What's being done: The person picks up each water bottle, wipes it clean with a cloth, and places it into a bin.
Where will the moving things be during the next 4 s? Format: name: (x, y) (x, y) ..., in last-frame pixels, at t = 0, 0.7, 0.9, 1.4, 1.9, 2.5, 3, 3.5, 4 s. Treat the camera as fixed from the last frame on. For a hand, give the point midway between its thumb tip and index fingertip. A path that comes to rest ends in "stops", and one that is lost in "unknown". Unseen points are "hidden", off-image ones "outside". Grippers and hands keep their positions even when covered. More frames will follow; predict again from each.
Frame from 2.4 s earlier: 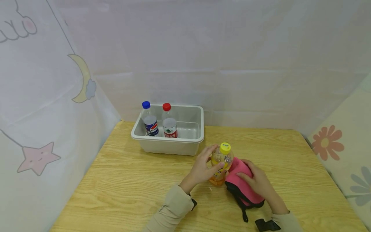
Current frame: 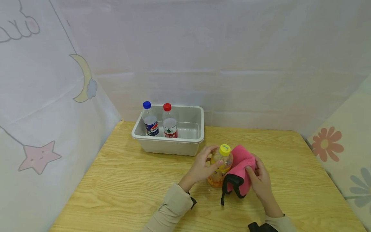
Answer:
pink cloth with black trim: (240, 171) (240, 168) (238, 169) (234, 175) (233, 181) (236, 179) (241, 169) (238, 169) (233, 176)
right hand: (252, 161) (253, 158) (250, 159) (244, 163) (242, 166) (248, 166) (254, 159) (249, 159) (244, 164)

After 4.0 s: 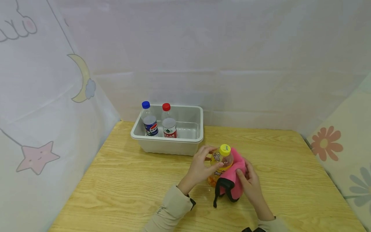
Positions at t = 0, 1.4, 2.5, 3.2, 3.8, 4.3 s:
pink cloth with black trim: (232, 176) (241, 170) (232, 176) (234, 179) (242, 172) (242, 167)
right hand: (243, 164) (256, 160) (243, 164) (245, 166) (257, 162) (256, 158)

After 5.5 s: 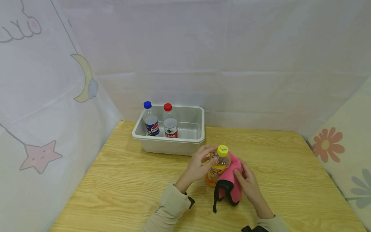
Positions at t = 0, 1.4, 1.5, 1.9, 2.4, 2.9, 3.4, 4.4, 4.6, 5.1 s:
yellow-capped plastic drink bottle: (218, 166) (217, 165) (217, 165) (217, 165) (216, 165) (216, 166) (216, 166) (207, 166) (202, 166) (190, 163)
pink cloth with black trim: (231, 180) (238, 173) (239, 170) (233, 167) (229, 172) (242, 175) (273, 187) (265, 195) stops
left hand: (222, 154) (223, 156) (223, 155) (221, 155) (221, 154) (221, 154) (220, 154) (210, 155) (204, 155) (191, 152)
right hand: (239, 165) (251, 164) (252, 161) (246, 158) (240, 162) (254, 165) (277, 170) (248, 183) (240, 171) (219, 147)

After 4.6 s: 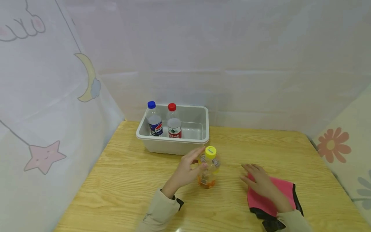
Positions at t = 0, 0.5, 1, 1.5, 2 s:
yellow-capped plastic drink bottle: (209, 167) (196, 164) (188, 156) (185, 140) (186, 116)
left hand: (211, 156) (197, 153) (187, 146) (182, 132) (183, 107)
right hand: (245, 172) (224, 147) (214, 138) (209, 140) (209, 140)

